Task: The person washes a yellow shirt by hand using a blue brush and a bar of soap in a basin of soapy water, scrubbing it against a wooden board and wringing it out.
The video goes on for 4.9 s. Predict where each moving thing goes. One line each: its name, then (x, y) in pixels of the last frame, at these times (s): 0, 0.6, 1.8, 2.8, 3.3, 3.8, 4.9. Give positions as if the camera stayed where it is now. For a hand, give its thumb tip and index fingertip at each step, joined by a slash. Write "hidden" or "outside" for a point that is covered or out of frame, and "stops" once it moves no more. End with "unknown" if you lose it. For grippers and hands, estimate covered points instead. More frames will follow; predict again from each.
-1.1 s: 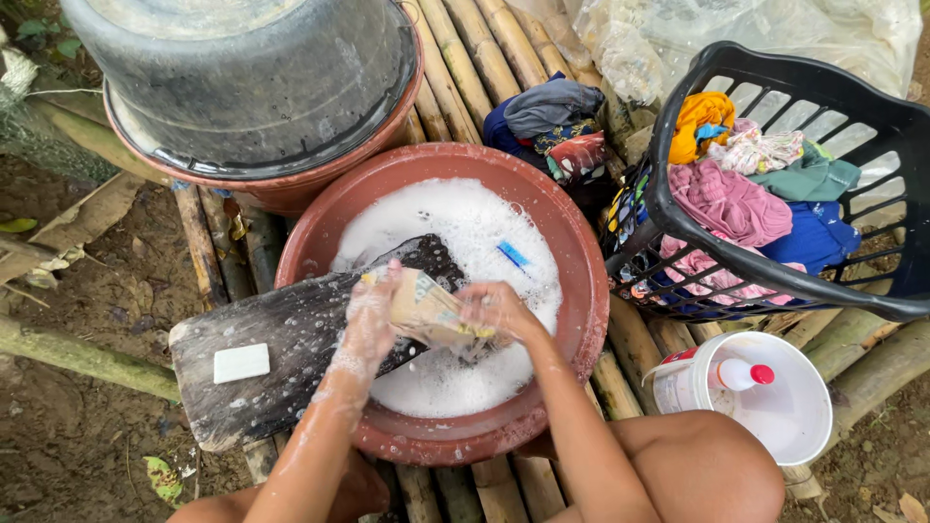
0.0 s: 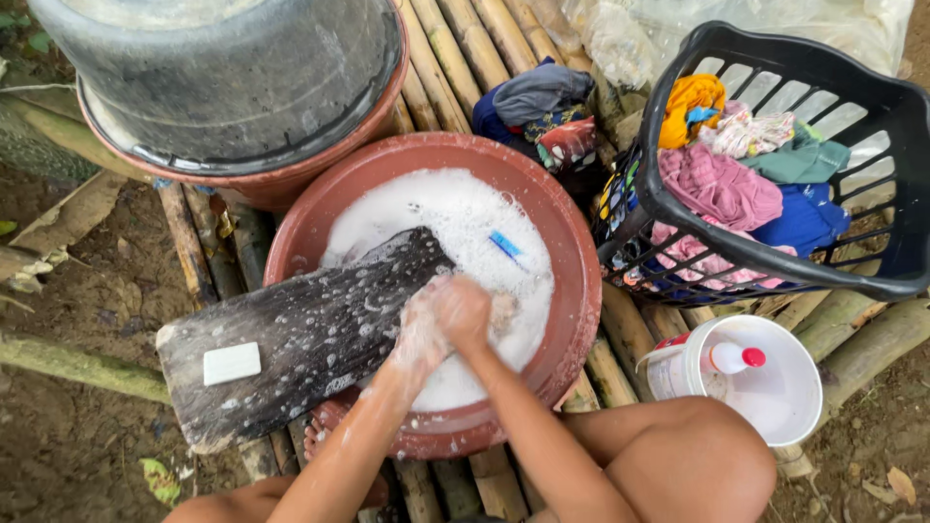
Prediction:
pale yellow patterned shirt: (497, 309) (414, 296) (445, 319) (460, 329) (438, 304) (452, 324) (453, 293)
left hand: (439, 281)/(456, 293) (385, 294)/(381, 251) (417, 294)/(438, 306) (432, 275)/(446, 293) (403, 277)/(412, 291) (440, 286)/(453, 290) (344, 270)/(330, 274)
right hand: (444, 278)/(453, 297) (470, 315)/(472, 297) (471, 288)/(478, 282) (459, 283)/(458, 275) (484, 305)/(490, 285) (442, 284)/(441, 287) (589, 256)/(606, 249)

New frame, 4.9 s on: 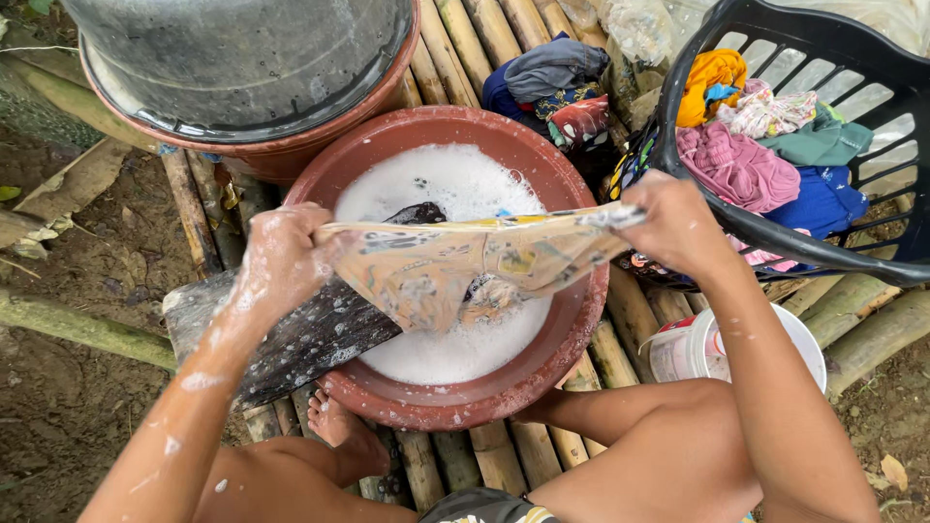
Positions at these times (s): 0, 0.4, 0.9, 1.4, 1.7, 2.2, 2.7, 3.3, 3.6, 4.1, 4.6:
pale yellow patterned shirt: (465, 264) (498, 284) (477, 316) (466, 321) (485, 274) (604, 211) (522, 246) (444, 247) (448, 243) (431, 260) (460, 279)
left hand: (354, 236)/(339, 240) (502, 277)/(490, 242) (433, 375)/(442, 327) (444, 391)/(454, 325) (504, 292)/(451, 220) (466, 281)/(467, 254) (538, 269)/(536, 202) (363, 233)/(416, 208) (466, 239)/(430, 187) (412, 209)/(441, 218) (473, 251)/(460, 244)
right hand: (606, 232)/(624, 225) (496, 274)/(490, 259) (461, 349)/(458, 343) (474, 319)/(482, 319) (472, 236)/(471, 242) (793, 171)/(759, 174) (466, 290)/(489, 253) (492, 234)/(483, 220) (513, 256)/(467, 238) (431, 275)/(433, 259) (412, 344)/(417, 339)

